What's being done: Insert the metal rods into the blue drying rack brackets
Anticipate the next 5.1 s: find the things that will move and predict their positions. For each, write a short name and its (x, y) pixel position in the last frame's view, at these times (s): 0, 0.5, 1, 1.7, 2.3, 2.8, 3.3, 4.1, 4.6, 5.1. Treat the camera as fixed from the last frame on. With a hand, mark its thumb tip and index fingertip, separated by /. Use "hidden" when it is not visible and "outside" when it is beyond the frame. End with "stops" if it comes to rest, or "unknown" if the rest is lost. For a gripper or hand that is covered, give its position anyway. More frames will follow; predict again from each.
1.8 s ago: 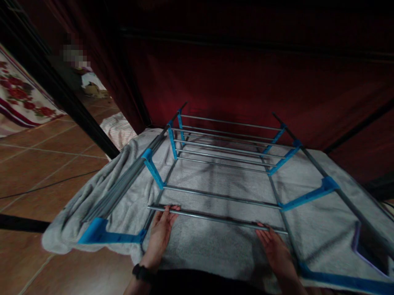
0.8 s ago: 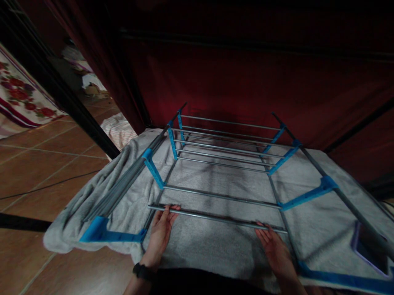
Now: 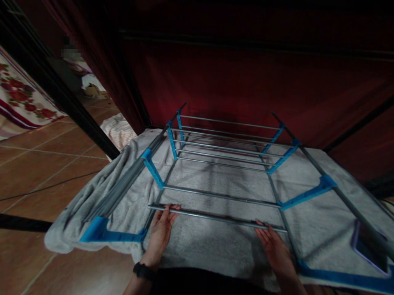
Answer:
left hand: (170, 208)/(170, 207) (170, 208)/(170, 206) (170, 207)/(170, 206) (170, 207)/(170, 207) (170, 208)/(170, 207) (170, 208)/(170, 207) (160, 208)/(162, 206) (151, 208)/(153, 205) (157, 208)/(161, 206) (165, 209)/(165, 207)
right hand: (269, 227)/(266, 227) (269, 227)/(266, 226) (269, 226)/(266, 226) (269, 227)/(267, 227) (269, 227)/(267, 226) (269, 226)/(267, 226) (271, 223)/(268, 222) (277, 223)/(275, 224) (274, 223)/(273, 224) (274, 226)/(273, 226)

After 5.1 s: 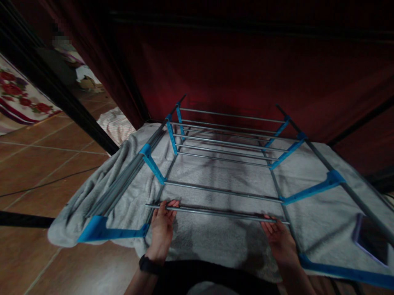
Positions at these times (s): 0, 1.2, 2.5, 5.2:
silver metal rod: (217, 214) (213, 214) (204, 213) (192, 205)
left hand: (166, 205)/(167, 203) (180, 205)/(178, 205) (201, 211)/(198, 213) (231, 222)/(227, 219)
right hand: (275, 220)/(274, 220) (270, 221)/(269, 221) (264, 223)/(262, 222) unknown

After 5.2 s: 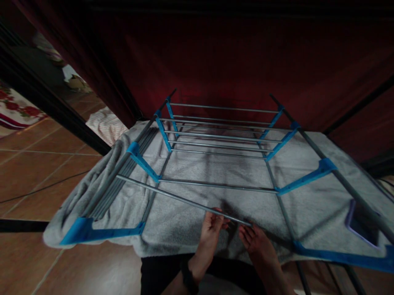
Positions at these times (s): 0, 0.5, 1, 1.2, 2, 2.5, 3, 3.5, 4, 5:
silver metal rod: (185, 201) (182, 193) (176, 186) (188, 195) (208, 207) (195, 165) (209, 159) (231, 183) (223, 204) (230, 208)
left hand: (224, 215)/(221, 213) (225, 214)/(223, 210) (217, 208)/(217, 205) (221, 213)/(220, 210) (240, 232)/(239, 229) (225, 207)/(224, 202) (215, 203)/(216, 198) (207, 208)/(211, 201) (196, 217)/(204, 211) (173, 206)/(179, 202)

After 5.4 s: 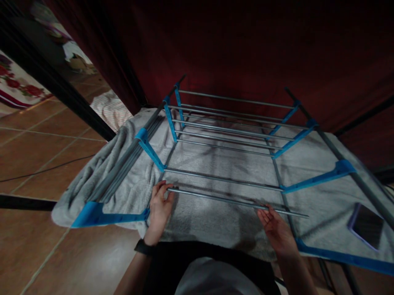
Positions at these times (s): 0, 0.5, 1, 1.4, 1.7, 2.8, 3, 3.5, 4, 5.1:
silver metal rod: (234, 202) (234, 201) (234, 202) (229, 201) (229, 201) (222, 199) (225, 198) (211, 183) (192, 158) (225, 179)
left hand: (171, 192)/(173, 187) (171, 188)/(163, 182) (180, 190)/(176, 188) (192, 192)/(188, 190) (198, 194)/(193, 192) (199, 190)/(195, 188) (202, 189)/(198, 188) (219, 185)/(216, 181) (221, 192)/(220, 186) (205, 193)/(205, 188)
right hand: (269, 207)/(268, 208) (268, 207)/(269, 210) (269, 208)/(268, 211) (265, 207)/(264, 212) (265, 208)/(262, 213) (278, 221)/(278, 215) (282, 223)/(284, 214) (267, 222)/(269, 219) (233, 222)/(229, 219) (258, 205)/(257, 200)

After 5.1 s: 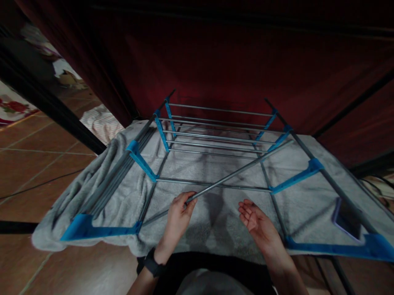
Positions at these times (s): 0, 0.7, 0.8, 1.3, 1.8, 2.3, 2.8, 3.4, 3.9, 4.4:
silver metal rod: (215, 184) (207, 203) (207, 203) (213, 200) (221, 203) (223, 203) (225, 203) (221, 200) (210, 193) (207, 192)
left hand: (196, 200)/(197, 195) (197, 206)/(200, 204) (195, 206)/(200, 203) (164, 203)/(167, 200) (161, 209)/(171, 198) (166, 209)/(175, 198) (166, 209)/(174, 198) (161, 201)/(160, 196) (153, 196)/(149, 192) (154, 192)/(152, 192)
right hand: (248, 207)/(247, 203) (255, 198)/(255, 196) (254, 198)/(256, 197) unknown

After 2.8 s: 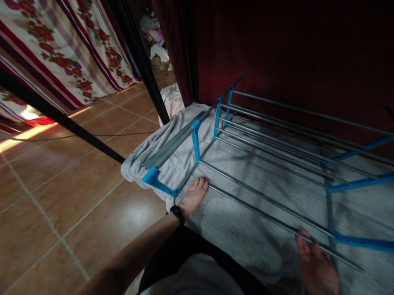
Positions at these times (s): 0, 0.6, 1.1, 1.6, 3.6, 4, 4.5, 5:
silver metal rod: (260, 213) (257, 207) (247, 195) (244, 192) (256, 200) (258, 193) (250, 150) (273, 176)
left hand: (201, 188)/(208, 182) (198, 180)/(199, 175) (194, 172)/(192, 168) (195, 169)/(194, 168) (229, 176)/(227, 175) (242, 174)/(239, 173) (270, 182)/(268, 172) (256, 187)/(258, 179)
right hand: (311, 242)/(307, 238) (311, 236)/(308, 236) (315, 228)/(316, 232) (321, 228)/(321, 234) (303, 238)/(304, 235) (305, 233)/(306, 230) (265, 221)/(263, 216) (298, 215)/(294, 208)

